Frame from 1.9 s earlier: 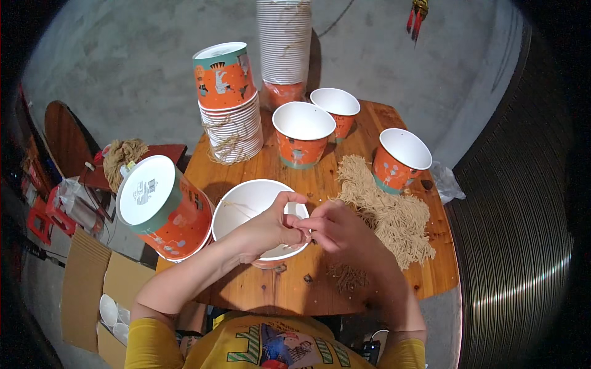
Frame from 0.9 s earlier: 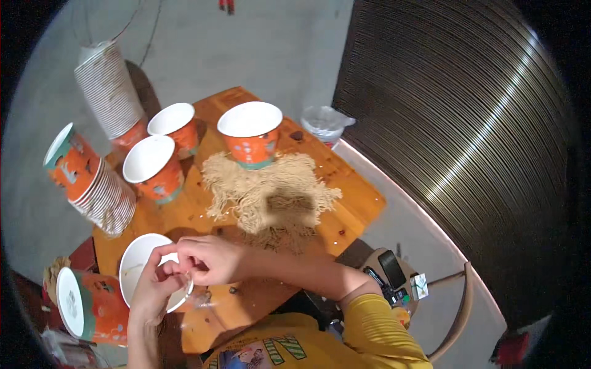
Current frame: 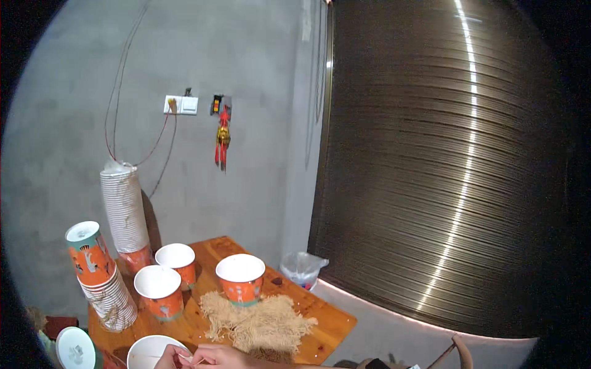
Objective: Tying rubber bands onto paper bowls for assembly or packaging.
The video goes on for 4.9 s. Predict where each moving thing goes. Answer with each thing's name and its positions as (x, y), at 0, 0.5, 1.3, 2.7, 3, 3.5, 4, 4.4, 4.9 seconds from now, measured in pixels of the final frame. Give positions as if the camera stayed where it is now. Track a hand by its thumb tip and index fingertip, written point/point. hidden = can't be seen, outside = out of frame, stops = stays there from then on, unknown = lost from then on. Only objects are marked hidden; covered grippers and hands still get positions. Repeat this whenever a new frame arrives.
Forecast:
orange paper bucket: (152, 354) (162, 362) stops
left hand: outside/(186, 353) outside/(189, 364) outside (196, 368)/(192, 358) outside/(187, 355) outside/(185, 355) outside/(187, 358) outside/(189, 358) outside
right hand: (198, 368)/(197, 363) outside outside/(207, 366) outside/(205, 367) outside/(202, 366) (203, 368)/(205, 368) stops

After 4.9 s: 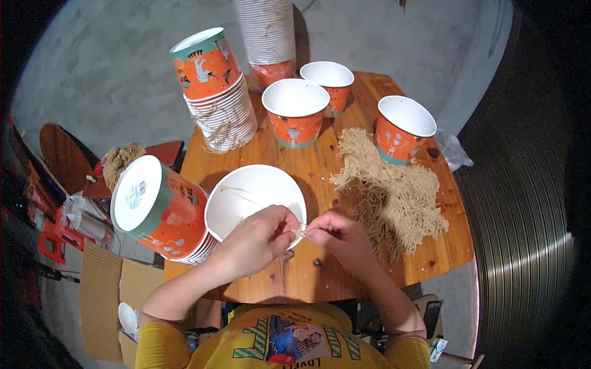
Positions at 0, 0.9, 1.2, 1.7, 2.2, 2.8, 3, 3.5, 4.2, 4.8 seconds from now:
piece of twine: (300, 230) (304, 225) (305, 228) (304, 227) (305, 222) (306, 221) (306, 219) (291, 208) (274, 194) (272, 172)
left hand: (291, 236)/(289, 228) (299, 231)/(294, 226) (299, 231)/(296, 226) (299, 229)/(294, 216) (297, 236)/(297, 226) (296, 235)/(298, 223) (295, 235)/(299, 223) (286, 236)/(284, 219) (292, 256)/(286, 243) (272, 249)/(267, 246)
right hand: (310, 233)/(310, 232) (315, 230)/(313, 231) (315, 231)/(311, 229) (303, 239)/(307, 226) (307, 238)/(315, 232) (307, 236)/(313, 231) (310, 238)/(314, 230) (316, 241)/(316, 232) (297, 253)/(301, 234) (319, 221)/(317, 214)

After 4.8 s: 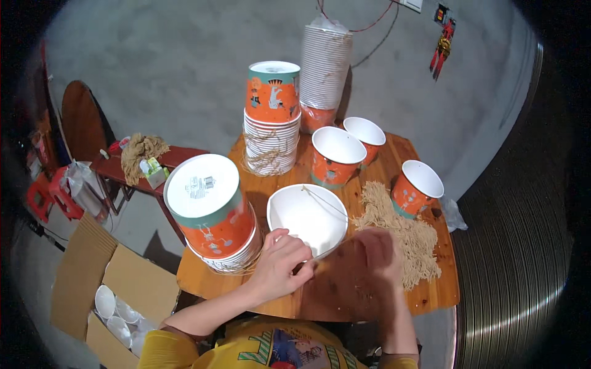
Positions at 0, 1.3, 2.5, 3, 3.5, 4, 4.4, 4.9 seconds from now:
orange paper bucket: (307, 221) (337, 231) (342, 241) (344, 238) (341, 239) (360, 132) (308, 55) (276, 45)
orange paper bucket: (210, 206) (214, 203) (277, 1) (307, 35) (277, 87) (279, 84) (249, 72) (249, 72)
left hand: (310, 263)/(305, 260) (210, 222)/(209, 208) outside (312, 11)/(305, 6) (284, 72)/(280, 67) (290, 55)/(287, 46) (294, 52)/(297, 5) (287, 32)/(263, 13)
right hand: (355, 245)/(357, 238) (389, 219)/(378, 214) (396, 231)/(380, 223) (398, 235)/(383, 226) (388, 235)/(381, 233) (393, 150)/(378, 142) (345, 69)/(328, 66) (334, 74)/(324, 74)

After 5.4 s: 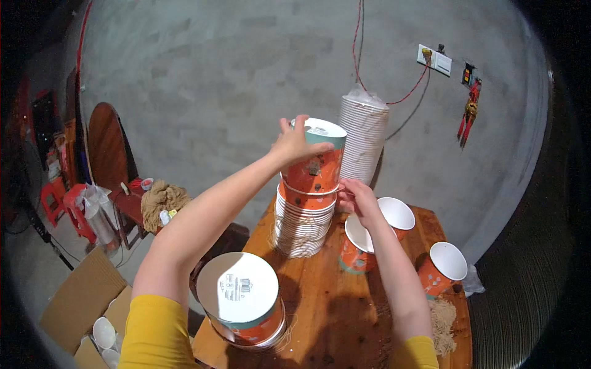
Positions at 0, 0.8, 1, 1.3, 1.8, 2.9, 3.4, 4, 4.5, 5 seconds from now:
orange paper bucket: (312, 159) (311, 171) stops
orange paper bucket: (357, 244) (357, 244) (357, 244) (367, 241) (368, 265) (356, 302) stops
piece of twine: hidden hidden hidden hidden hidden (382, 308) (370, 329) (348, 365) (337, 368) (354, 338)
left hand: (328, 149)/(301, 116) (314, 154)/(295, 134) (304, 154)/(287, 129) (201, 151)/(208, 145) (318, 353)/(330, 341) (320, 335)/(331, 326) outside/(383, 353) outside/(334, 368) outside/(330, 368) (326, 328)/(339, 321)
right hand: (347, 179)/(341, 181) (323, 180)/(341, 161) (328, 182)/(342, 164) (360, 245)/(363, 236) (366, 279)/(366, 275) (390, 309)/(390, 307) (385, 363)/(383, 358) (365, 364)/(367, 354) outside (355, 346)/(359, 345)

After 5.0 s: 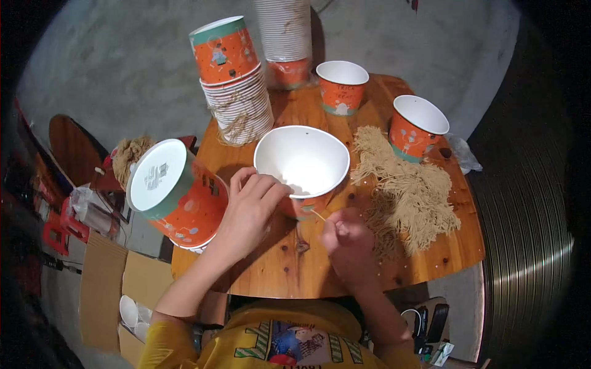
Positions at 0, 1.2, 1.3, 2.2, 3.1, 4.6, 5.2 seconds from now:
orange paper bucket: (301, 169) (294, 171) (293, 172) (281, 173) (282, 179) stops
piece of twine: (319, 215) (321, 201) (320, 202) (315, 207) (324, 192) (327, 205) (330, 198)
left hand: (275, 205)/(286, 192) (308, 202)/(322, 189) (309, 202)/(318, 192) (311, 198)/(306, 200) (324, 192)/(322, 195) (324, 202)/(328, 196) (324, 203)/(326, 191)
right hand: (324, 226)/(328, 224) (327, 205)/(333, 203) (327, 205)/(332, 202) (322, 205)/(325, 201) (326, 178)/(328, 176) (324, 209)/(326, 211) (330, 202)/(337, 200)

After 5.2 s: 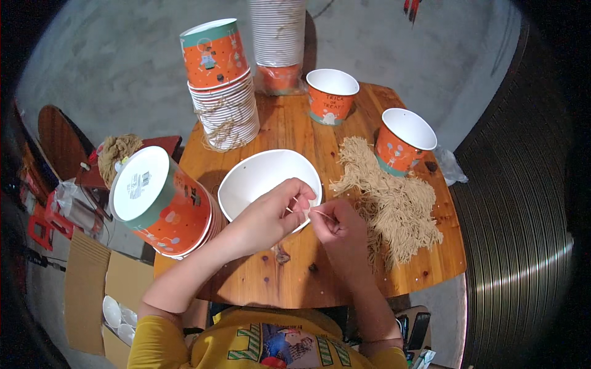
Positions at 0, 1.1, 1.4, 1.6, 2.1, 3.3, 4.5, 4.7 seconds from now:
orange paper bucket: (269, 190) (270, 189) (271, 190) (270, 191) (271, 191) (273, 190) (287, 194) (288, 197)
piece of twine: (312, 211) (314, 216) (311, 212) (316, 213) (314, 217) (311, 228) (308, 205) (306, 206)
left hand: (305, 216)/(308, 204) (301, 217)/(301, 212) (306, 218)/(310, 203) (308, 217)/(312, 200) (310, 222)/(314, 206) (305, 216)/(303, 210) (301, 237)/(292, 236) (302, 243)/(297, 238)
right hand: (312, 215)/(319, 213) (314, 218)/(320, 217) (317, 213)/(319, 211) (317, 219)/(323, 210) (316, 222)/(322, 220) (313, 236)/(320, 235) (321, 194)/(321, 189) (315, 195)/(316, 192)

